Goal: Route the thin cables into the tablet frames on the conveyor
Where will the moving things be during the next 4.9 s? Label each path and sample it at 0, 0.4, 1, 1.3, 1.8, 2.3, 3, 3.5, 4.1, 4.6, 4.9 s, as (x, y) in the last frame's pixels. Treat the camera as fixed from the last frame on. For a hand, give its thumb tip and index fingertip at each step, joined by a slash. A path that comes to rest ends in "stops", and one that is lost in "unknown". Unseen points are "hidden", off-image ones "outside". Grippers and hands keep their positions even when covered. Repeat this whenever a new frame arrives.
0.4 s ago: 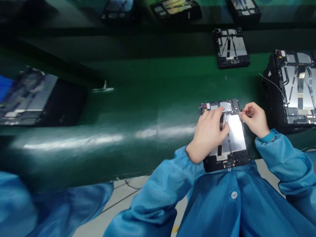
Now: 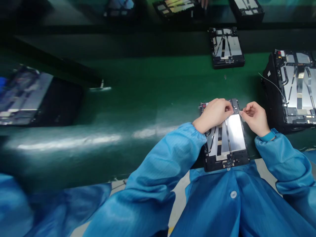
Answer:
left hand: (231, 111)/(231, 114) (231, 111)/(231, 113) (231, 109)/(232, 111) (231, 109)/(232, 111) (196, 119)/(197, 125) (201, 139)/(201, 135) (208, 146)/(203, 139) (207, 138)/(201, 134) (206, 136)/(200, 131) (205, 131)/(199, 125) (205, 126)/(198, 118)
right hand: (238, 112)/(247, 111) (239, 111)/(249, 109) (234, 111)/(240, 107) (232, 111)/(240, 107) (234, 109)/(239, 107) (210, 140)/(208, 142) (208, 126)/(206, 131) (208, 124)/(206, 129) (208, 122)/(206, 126) (208, 118)/(205, 122) (210, 113)/(204, 112)

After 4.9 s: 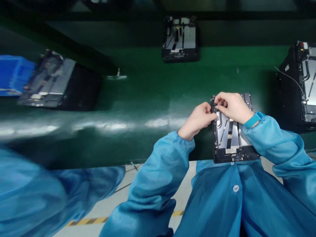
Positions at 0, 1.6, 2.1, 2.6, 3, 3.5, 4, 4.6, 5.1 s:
open black tablet frame with silver panel: (235, 127) (105, 108) stops
open black tablet frame with silver panel: (181, 39) (181, 39) (200, 61) (215, 78) (230, 132) stops
left hand: (214, 119)/(208, 111) (105, 70)/(98, 71) unknown
right hand: (219, 106)/(214, 105) (220, 116)/(213, 112) (212, 114)/(207, 114) (245, 90)/(244, 88) (235, 97)/(233, 96) (223, 97)/(223, 99) (229, 111)/(227, 113) (225, 120)/(227, 125) (227, 122)/(225, 126)

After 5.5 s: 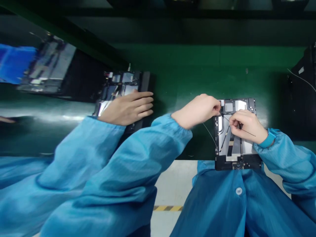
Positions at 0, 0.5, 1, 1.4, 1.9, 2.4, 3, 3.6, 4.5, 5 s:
left hand: (216, 111)/(215, 116) (218, 108)/(217, 113) (231, 124)/(230, 120) (230, 125)/(229, 123) (238, 118)/(238, 116) (246, 112)/(247, 115) (251, 111)/(253, 112) (245, 109)/(247, 112) stops
right hand: (235, 125)/(231, 127) (243, 116)/(241, 117) (248, 115)/(244, 117) (251, 117)/(255, 117) (253, 114)/(259, 114) (253, 113)/(261, 113) (251, 110)/(260, 109) (249, 112)/(255, 108) stops

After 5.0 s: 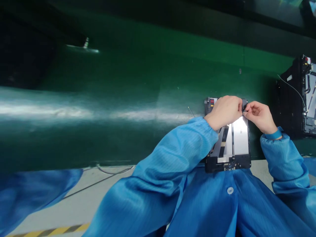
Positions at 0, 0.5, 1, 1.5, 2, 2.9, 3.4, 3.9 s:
left hand: (236, 111)/(239, 114) (236, 111)/(239, 114) (192, 138)/(198, 133) (202, 137)/(204, 117) (210, 148)/(206, 126) (209, 138)/(204, 122) (208, 136)/(204, 125) (207, 129)/(200, 125)
right hand: (241, 115)/(246, 112) (242, 115)/(246, 112) (236, 116)/(239, 113) (219, 138)/(213, 142) (209, 130)/(207, 134) (212, 126)/(208, 131) (211, 120)/(207, 125) (210, 118)/(206, 123)

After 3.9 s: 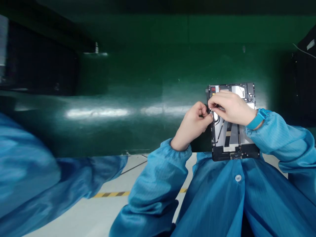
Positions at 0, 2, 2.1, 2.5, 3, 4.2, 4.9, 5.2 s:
open black tablet frame with silver panel: (234, 121) (135, 94) (132, 91) (119, 81) stops
open black tablet frame with silver panel: hidden outside outside outside outside (226, 84) (238, 122) (238, 121)
left hand: (211, 118)/(204, 114) (125, 71)/(124, 68) unknown
right hand: (214, 106)/(210, 111) (238, 91)/(244, 73) (237, 92)/(242, 74) (233, 98)/(229, 85) (226, 100)/(226, 97) (256, 80)/(262, 71) (243, 89)/(238, 86) (239, 81)/(234, 83)

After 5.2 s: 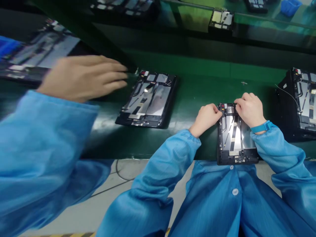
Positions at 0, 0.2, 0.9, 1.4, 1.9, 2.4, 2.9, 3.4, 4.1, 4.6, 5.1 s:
open black tablet frame with silver panel: (238, 134) (238, 134) (237, 134) (237, 134) (237, 134) (237, 134) (237, 134) (237, 134) (230, 135) stops
left hand: (218, 114)/(219, 116) (218, 114)/(218, 116) (205, 118)/(202, 114) (220, 122)/(219, 118) (219, 122)/(219, 118) (218, 120)/(219, 117) (220, 115)/(220, 118) (220, 115)/(220, 118) (226, 128)/(224, 125) (224, 128)/(225, 126) (228, 127)/(230, 117)
right hand: (239, 104)/(235, 105) (235, 108)/(231, 107) (235, 121)/(232, 123) (234, 121)/(231, 123) (234, 121)/(231, 124) (236, 123)/(231, 124) (237, 123)/(231, 124) (244, 117)/(242, 117) (243, 116)/(238, 116) (242, 122)/(238, 122) (247, 120)/(248, 119)

